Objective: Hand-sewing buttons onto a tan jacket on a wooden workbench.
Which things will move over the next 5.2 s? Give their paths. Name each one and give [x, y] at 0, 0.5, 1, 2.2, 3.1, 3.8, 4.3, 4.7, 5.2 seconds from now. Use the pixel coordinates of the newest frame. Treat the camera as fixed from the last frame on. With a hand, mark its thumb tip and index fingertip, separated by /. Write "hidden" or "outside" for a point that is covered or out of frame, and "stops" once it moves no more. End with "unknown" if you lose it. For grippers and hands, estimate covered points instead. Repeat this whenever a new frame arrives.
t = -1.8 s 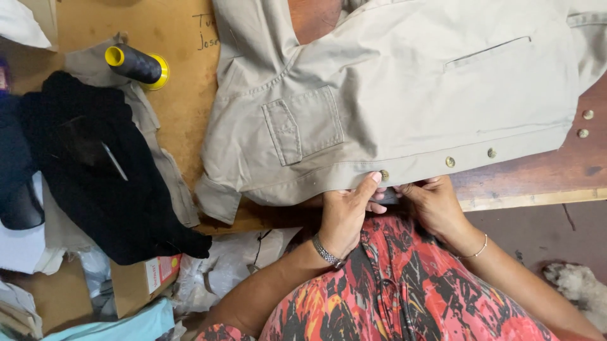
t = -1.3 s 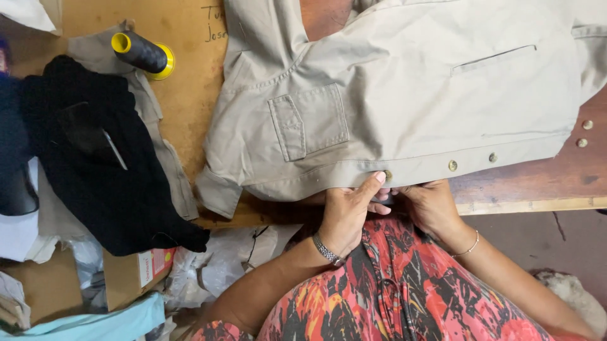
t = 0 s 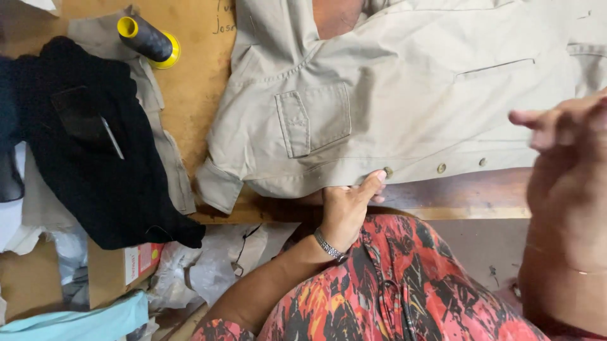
sewing needle with thread: [427, 162] [395, 173] [392, 172] hidden [488, 204] [429, 203] hidden hidden hidden
right hand: [571, 123]/[569, 138] [416, 181]/[403, 169] [415, 180]/[400, 169] [394, 176]/[384, 175] [554, 202]/[544, 201] [443, 212]/[431, 199] [379, 182]/[382, 174] [389, 188]/[392, 180] [392, 187]/[395, 179]

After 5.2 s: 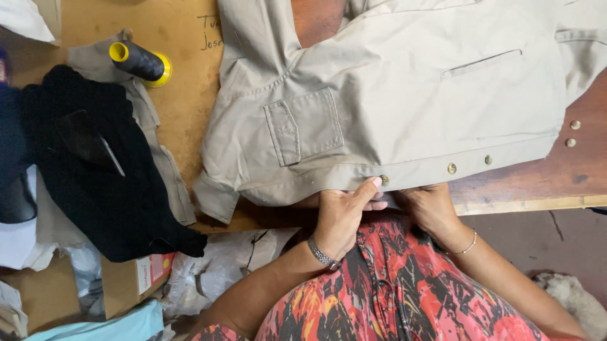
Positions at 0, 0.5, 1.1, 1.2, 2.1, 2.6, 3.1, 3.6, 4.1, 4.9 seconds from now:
sewing needle with thread: hidden hidden hidden hidden [411, 202] [431, 180] [414, 186] [386, 178] [378, 173] [424, 158]
left hand: [379, 182]/[373, 175] [379, 184]/[375, 179] [378, 184]/[376, 181] [378, 184]/[376, 180] [375, 182]/[374, 180] [377, 180]/[370, 175] [374, 182]/[376, 186] [377, 185]/[379, 186] [372, 186]/[375, 183] [368, 178]/[379, 173]
right hand: [389, 190]/[392, 181] [390, 188]/[394, 180] [391, 189]/[396, 182] [391, 190]/[396, 184] [420, 211]/[414, 199] [444, 182]/[442, 184] [442, 181]/[426, 183] [436, 179]/[394, 171] [418, 189]/[387, 172] [435, 158]/[430, 157]

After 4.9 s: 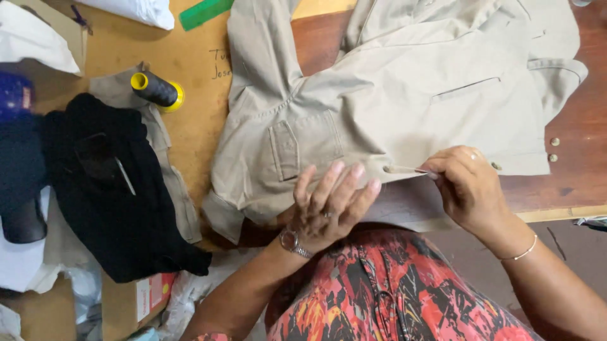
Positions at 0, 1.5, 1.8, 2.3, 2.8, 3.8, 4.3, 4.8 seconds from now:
sewing needle with thread: [417, 171] [502, 171] [442, 164] [453, 187] [419, 176] [408, 169] [393, 183] [365, 217]
left hand: [365, 188]/[375, 183] [386, 184]/[386, 174] [406, 193]/[396, 193] [400, 180]/[404, 183] [402, 182]/[403, 184] [399, 177]/[394, 179] [395, 175]/[390, 174] [391, 171]/[387, 170]
right hand: [427, 172]/[423, 170] [590, 165]/[576, 166] [455, 170]/[450, 169] [470, 174]/[469, 178] [445, 170]/[430, 177] [418, 172]/[412, 171] [405, 207]/[391, 205] [400, 263]/[386, 271]

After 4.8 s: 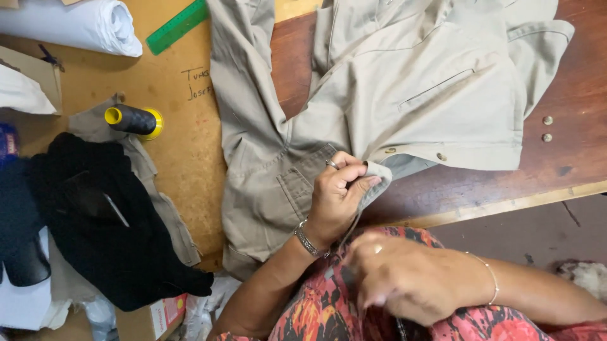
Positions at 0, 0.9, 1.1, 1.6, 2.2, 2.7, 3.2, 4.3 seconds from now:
sewing needle with thread: [346, 242] [392, 175] [388, 175] [385, 175] [388, 178] [385, 176] [381, 191] [391, 174]
left hand: [377, 179]/[373, 177] [380, 184]/[378, 182] [381, 184]/[380, 184] [383, 200]/[375, 187] [373, 183]/[378, 184] stops
right hand: [385, 289]/[372, 296] [410, 162]/[401, 170] [400, 164]/[396, 173] [400, 162]/[393, 171] [411, 164]/[397, 172] [398, 171]/[390, 176] [380, 208]/[371, 202] [404, 157]/[401, 162]

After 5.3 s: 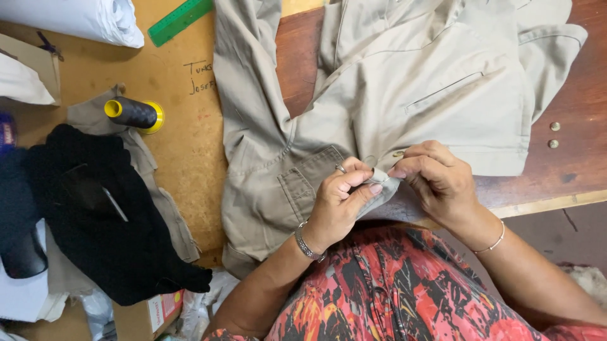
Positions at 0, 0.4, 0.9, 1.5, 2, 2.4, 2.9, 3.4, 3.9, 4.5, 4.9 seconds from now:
sewing needle with thread: [388, 177] [383, 178] [392, 239] [384, 186] [391, 183] [386, 188] [390, 184] [428, 220] [398, 186] [414, 176] [427, 168]
left hand: [381, 183]/[380, 180] [380, 181]/[379, 180] [371, 176]/[376, 174] [375, 177]/[379, 180] [374, 179]/[380, 183] [376, 177]/[380, 180] [378, 178]/[381, 181] [374, 183]/[382, 179] [397, 190]/[385, 191] [396, 198]/[380, 202] [420, 233]/[392, 214]
right hand: [396, 164]/[394, 173] [396, 179]/[384, 181] [404, 256]/[405, 261] [389, 186]/[390, 185] [397, 184]/[400, 179] [390, 190]/[410, 183] [393, 184]/[409, 175] [466, 227]/[461, 239] [395, 191]/[427, 194] [414, 126]/[423, 149] [419, 166]/[442, 96]

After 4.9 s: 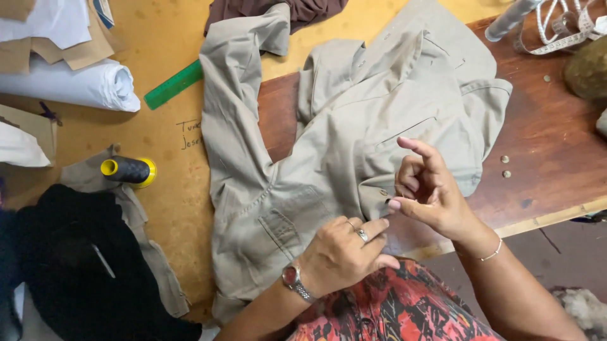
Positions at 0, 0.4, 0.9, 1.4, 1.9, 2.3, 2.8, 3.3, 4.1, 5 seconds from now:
sewing needle with thread: [398, 201] [439, 191] [450, 223] [451, 218] [440, 232] [439, 233] [466, 255] [499, 285] [470, 234] hidden
left hand: [400, 261]/[374, 245] outside/[447, 318] [436, 226]/[440, 209] [421, 229]/[428, 233] [387, 198]/[391, 195] [398, 192]/[400, 187] [410, 228]/[417, 226] [477, 324]/[462, 327] [364, 292]/[355, 280] [253, 162]/[227, 143]
right hand: [392, 200]/[402, 140] [458, 206]/[429, 142] [501, 243]/[458, 174] [513, 201]/[503, 196] [486, 253]/[476, 255] [484, 271]/[469, 276] [542, 287]/[526, 294] [527, 239]/[517, 246] [485, 223]/[473, 224] [479, 93]/[494, 84]

